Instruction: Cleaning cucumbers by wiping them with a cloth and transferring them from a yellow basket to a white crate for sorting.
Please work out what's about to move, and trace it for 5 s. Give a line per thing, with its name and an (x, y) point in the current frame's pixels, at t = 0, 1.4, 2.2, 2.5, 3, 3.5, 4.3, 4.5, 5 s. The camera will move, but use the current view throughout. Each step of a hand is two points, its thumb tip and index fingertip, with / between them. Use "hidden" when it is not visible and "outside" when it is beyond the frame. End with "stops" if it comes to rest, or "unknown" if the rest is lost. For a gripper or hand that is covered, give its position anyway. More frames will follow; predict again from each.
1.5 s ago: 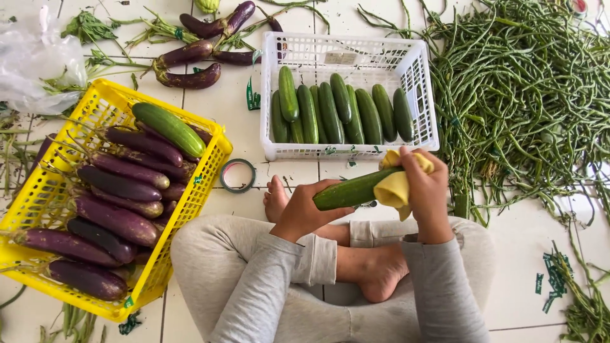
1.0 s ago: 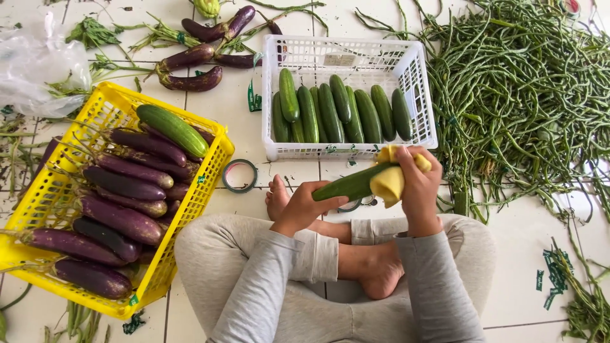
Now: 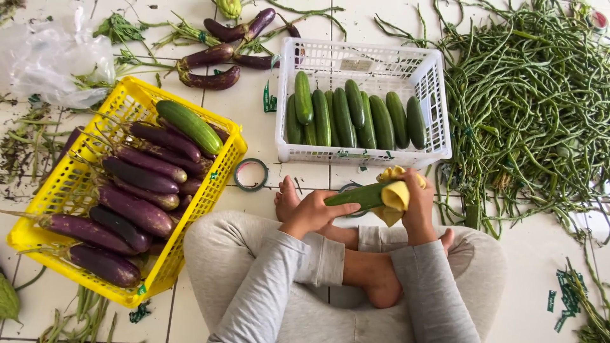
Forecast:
dark green cucumber: (364, 196) (323, 159) (359, 181) (341, 177) (360, 184) (344, 201) hidden hidden hidden
yellow cloth: (393, 194) (344, 206) (368, 175) (346, 166) (376, 166) (366, 195) (344, 209) (339, 192) (351, 206)
left hand: (353, 209)/(341, 210) (329, 161)/(311, 151) (380, 209)/(367, 184) (358, 180)/(351, 179) (369, 207)/(355, 174) (349, 214)/(348, 196) (357, 217)/(339, 195) (350, 217)/(332, 193) (315, 228)/(304, 201)
right hand: (404, 168)/(400, 180) (362, 185)/(357, 162) (379, 125)/(373, 131) (363, 162)/(349, 142) (381, 161)/(379, 150) (363, 191)/(363, 191) (336, 211)/(328, 197) (339, 193)/(334, 176) (348, 203)/(333, 184)

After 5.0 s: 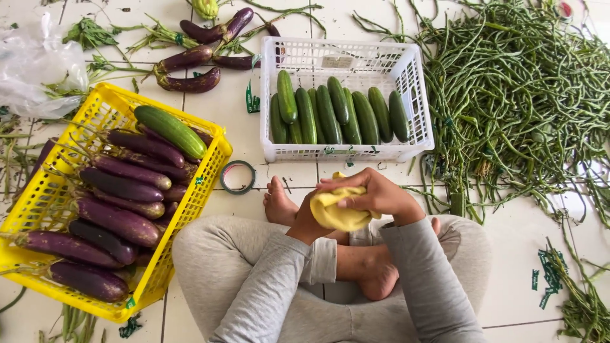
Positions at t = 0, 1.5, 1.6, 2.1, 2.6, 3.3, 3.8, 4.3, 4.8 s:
dark green cucumber: hidden (340, 203) (340, 202) (295, 173) (307, 163) (340, 193) (361, 185) (351, 198) (339, 198)
yellow cloth: (340, 208) (364, 183) (366, 183) (328, 205) (319, 218) (358, 189) (379, 189) (372, 181) (356, 179)
left hand: (308, 230)/(295, 203) (326, 235)/(320, 193) (320, 230)/(317, 200) (320, 176)/(286, 151) (326, 179)/(294, 144) (360, 211)/(352, 169) (365, 219)/(348, 182) (344, 215)/(342, 189) (351, 210)/(341, 193)
right hand: (337, 205)/(322, 186) (371, 173)/(376, 165) (377, 170)/(380, 165) (346, 184)/(336, 172) (334, 202)/(328, 190) (374, 169)/(361, 156) (395, 164)/(392, 148) (389, 173)/(408, 143) (366, 178)/(365, 155)

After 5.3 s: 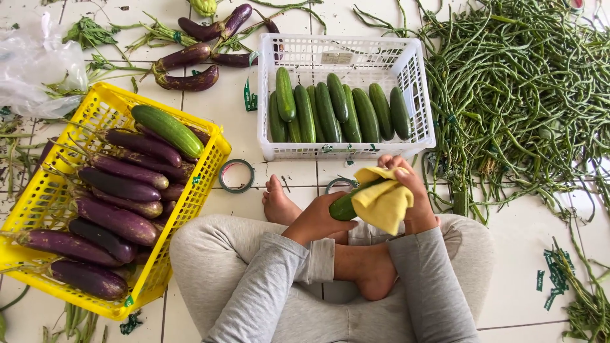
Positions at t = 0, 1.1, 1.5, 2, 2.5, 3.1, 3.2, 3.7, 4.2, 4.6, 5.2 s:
dark green cucumber: (351, 203) (345, 199) (342, 201) (343, 197) (337, 173) (348, 173) (355, 178) (294, 151) (352, 197) (363, 197) (359, 197)
yellow cloth: (383, 201) (369, 185) (372, 195) (366, 183) (369, 179) (336, 211) (344, 212) (328, 203) (381, 176) (405, 174) (396, 176)
left hand: (355, 224)/(353, 203) (343, 218)/(340, 202) (345, 220)/(344, 202) (347, 214)/(338, 198) (333, 200)/(326, 165) (345, 194)/(341, 165) (351, 195)/(348, 166) (295, 161)/(286, 146) (350, 206)/(349, 185) (357, 223)/(345, 198) (349, 222)/(341, 198)
right hand: (399, 169)/(394, 168) (391, 160)/(386, 170) (398, 168)/(394, 174) (388, 159)/(382, 166) (390, 158)/(378, 163) (349, 197)/(348, 182) (367, 191)/(365, 178) (366, 178)/(342, 182) (364, 188)/(380, 171) (405, 163)/(402, 166) (399, 161)/(398, 167)

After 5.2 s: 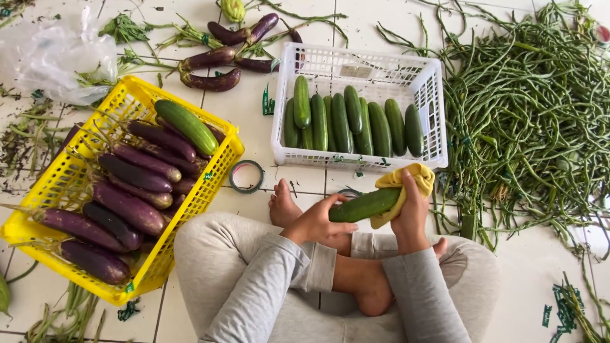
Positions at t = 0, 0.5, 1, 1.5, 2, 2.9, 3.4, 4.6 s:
dark green cucumber: (368, 205) (325, 174) (352, 178) (359, 211) (363, 221) (360, 217) (362, 216) (335, 181)
yellow cloth: (406, 187) (365, 193) (361, 199) (388, 199) (386, 208) (389, 199) (395, 198) (369, 204)
left hand: (357, 228)/(350, 205) (318, 183)/(317, 160) (349, 200)/(344, 170) (355, 234)/(347, 212) (353, 246)/(352, 226) (366, 239)/(357, 226) (352, 251)/(343, 228) (321, 178)/(310, 156)
right hand: (410, 172)/(409, 178) (365, 190)/(371, 181) (362, 194)/(350, 193) (382, 187)/(385, 189) (390, 197)/(382, 204) (379, 184)/(387, 188) (401, 182)/(389, 190) (378, 185)/(371, 184)

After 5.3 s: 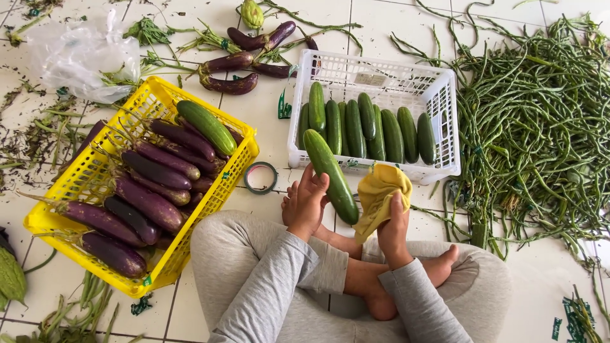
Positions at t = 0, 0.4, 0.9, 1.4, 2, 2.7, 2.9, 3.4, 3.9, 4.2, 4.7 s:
dark green cucumber: (331, 177) (361, 191) (378, 219) (338, 193) (361, 82) (343, 102) stops
yellow cloth: (381, 196) (403, 200) (425, 213) (357, 207) (372, 107) (301, 224) (297, 223) (298, 220) (299, 217) (310, 212) (385, 209)
bright green cucumber: (207, 127) (207, 127) (207, 127) (207, 127) (207, 127) (207, 127) (207, 127) (199, 125) (189, 131) (225, 144) (358, 195)
left hand: (324, 176)/(315, 159) (353, 193)/(337, 161) (370, 233)/(358, 220) (325, 185)/(350, 169) (288, 156)/(267, 133) (255, 173)/(249, 188) (228, 154)/(229, 151) (227, 138)/(192, 131) (202, 144)/(179, 129) (220, 165)/(198, 150) (338, 176)/(334, 169)
right hand: (398, 194)/(386, 189) (410, 181)/(408, 185) (426, 208)/(428, 207) (331, 227)/(346, 189) (345, 120)/(366, 96) (294, 232)/(295, 223) (288, 232)/(288, 224) (290, 230)/(291, 223) (292, 228)/(293, 220) (308, 203)/(308, 203) (408, 189)/(392, 188)

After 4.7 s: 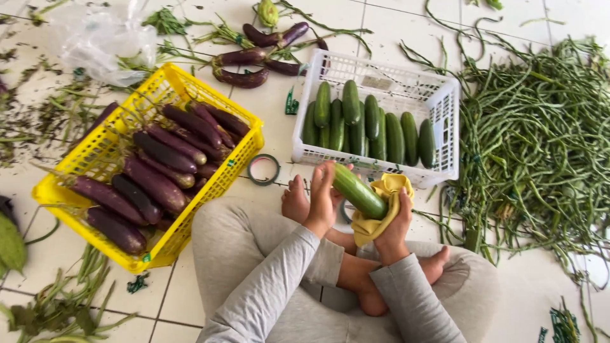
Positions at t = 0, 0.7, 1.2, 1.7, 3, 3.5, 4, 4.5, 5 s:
yellow cloth: (383, 207) (386, 190) (414, 193) (397, 206) (382, 193) (391, 194) (385, 193) (378, 193) (385, 196)
bright green cucumber: (358, 191) (331, 175) (373, 212) (373, 216) (364, 210) (360, 221) (355, 218) (348, 188) (350, 201)
left hand: (341, 169)/(337, 163) (331, 168)/(325, 176) (380, 213)/(374, 202) (375, 228)/(368, 210) (376, 228)/(360, 216) (380, 228)/(368, 221) (360, 205)/(369, 216) (340, 172)/(355, 169) (316, 155)/(332, 167)
right hand: (407, 188)/(391, 186) (420, 188)/(399, 180) (432, 175)/(417, 182) (411, 190)/(403, 203) (382, 182)/(380, 186) (394, 180)/(391, 186) (392, 179)/(383, 182) (402, 179)/(383, 174) (403, 180)/(388, 181)

